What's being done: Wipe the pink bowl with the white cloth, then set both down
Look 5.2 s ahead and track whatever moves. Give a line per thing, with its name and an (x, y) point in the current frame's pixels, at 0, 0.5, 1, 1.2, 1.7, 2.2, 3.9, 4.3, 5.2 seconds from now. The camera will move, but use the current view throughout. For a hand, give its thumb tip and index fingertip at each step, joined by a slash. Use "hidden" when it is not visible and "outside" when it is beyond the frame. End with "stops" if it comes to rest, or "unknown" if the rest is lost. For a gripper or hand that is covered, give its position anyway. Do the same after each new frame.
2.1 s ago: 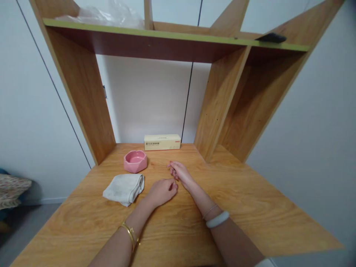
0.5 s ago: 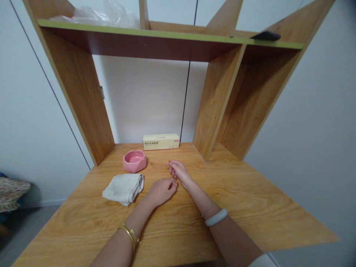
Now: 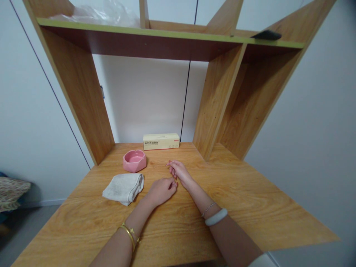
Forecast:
white cloth: (124, 188) (124, 188) (124, 188) (124, 188) (124, 188) (124, 188) (117, 189) (150, 173) (183, 162)
left hand: (176, 185)/(174, 190) (176, 185)/(174, 190) (176, 185)/(174, 190) (176, 185)/(174, 190) (176, 185)/(174, 190) (176, 185)/(174, 190) (176, 184)/(175, 189) (185, 192)/(184, 195) (126, 158)/(119, 160)
right hand: (170, 162)/(167, 165) (170, 162)/(167, 165) (170, 162)/(167, 165) (170, 162)/(167, 165) (170, 161)/(167, 165) (169, 162)/(166, 166) (114, 208)/(120, 190) (156, 171)/(156, 172) (188, 152)/(188, 151)

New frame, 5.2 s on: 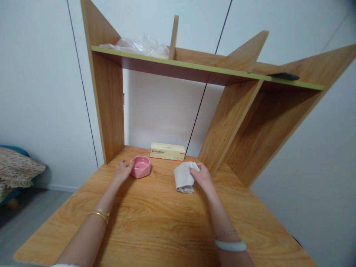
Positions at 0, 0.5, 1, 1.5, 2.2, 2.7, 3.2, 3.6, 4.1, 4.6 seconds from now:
pink bowl: (141, 167) (151, 171) (159, 178) (163, 176) (165, 173) (165, 177) (162, 175) (165, 176) (163, 174) (167, 172)
white cloth: (185, 177) (193, 176) (181, 180) (181, 180) (183, 181) (182, 180) (178, 181) (179, 181) (177, 181) (180, 182)
left hand: (134, 162)/(126, 162) (146, 170)/(144, 165) (157, 176)/(157, 167) (161, 181)/(156, 165) (166, 182)/(158, 162) (165, 183)/(160, 164) (160, 179)/(156, 163) (165, 181)/(157, 162) (162, 179)/(157, 165) (166, 183)/(158, 162)
right hand: (192, 169)/(193, 168) (177, 167)/(180, 167) (166, 181)/(173, 169) (171, 178)/(179, 168) (172, 176)/(178, 168) (173, 178)/(180, 167) (170, 177)/(182, 165) (174, 176)/(180, 167) (171, 177)/(181, 165) (173, 174)/(180, 166)

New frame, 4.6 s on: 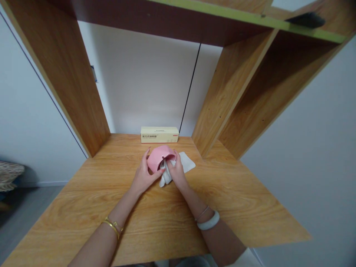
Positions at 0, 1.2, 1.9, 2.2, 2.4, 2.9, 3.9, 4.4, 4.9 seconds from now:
pink bowl: (161, 159) (157, 163) (144, 155) (160, 153) (186, 152) (190, 156) stops
white cloth: (175, 166) (172, 167) (159, 197) (159, 197) (159, 197) (159, 197) (154, 188) stops
left hand: (161, 169)/(149, 150) (156, 167)/(151, 155) (135, 155)/(138, 159) (148, 158)/(149, 153) (151, 161)/(154, 159) (143, 174)/(144, 176) (124, 180)/(125, 174) (120, 192)/(124, 191) (124, 207)/(128, 203)
right hand: (168, 159)/(174, 149) (168, 159)/(175, 149) (149, 159)/(155, 151) (171, 152)/(166, 147) (195, 152)/(192, 150) (197, 154)/(199, 151) (183, 174)/(180, 165) (183, 182)/(180, 182) (193, 186)/(186, 187)

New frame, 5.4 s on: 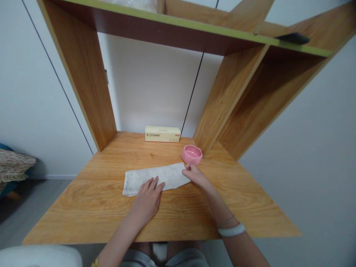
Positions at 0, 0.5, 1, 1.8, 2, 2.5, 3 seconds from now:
white cloth: (156, 179) (141, 181) (140, 181) (190, 175) stops
left hand: (160, 193)/(165, 185) (120, 188)/(124, 178) (125, 187)/(128, 180) (149, 175)/(149, 168) (156, 163)/(158, 157) (156, 159)/(156, 157) (146, 161)/(144, 158)
right hand: (184, 172)/(185, 171) (134, 170)/(137, 162) (153, 167)/(155, 161) (198, 166)/(197, 157) (192, 157)/(189, 158) (176, 156)/(173, 150) (147, 170)/(146, 166)

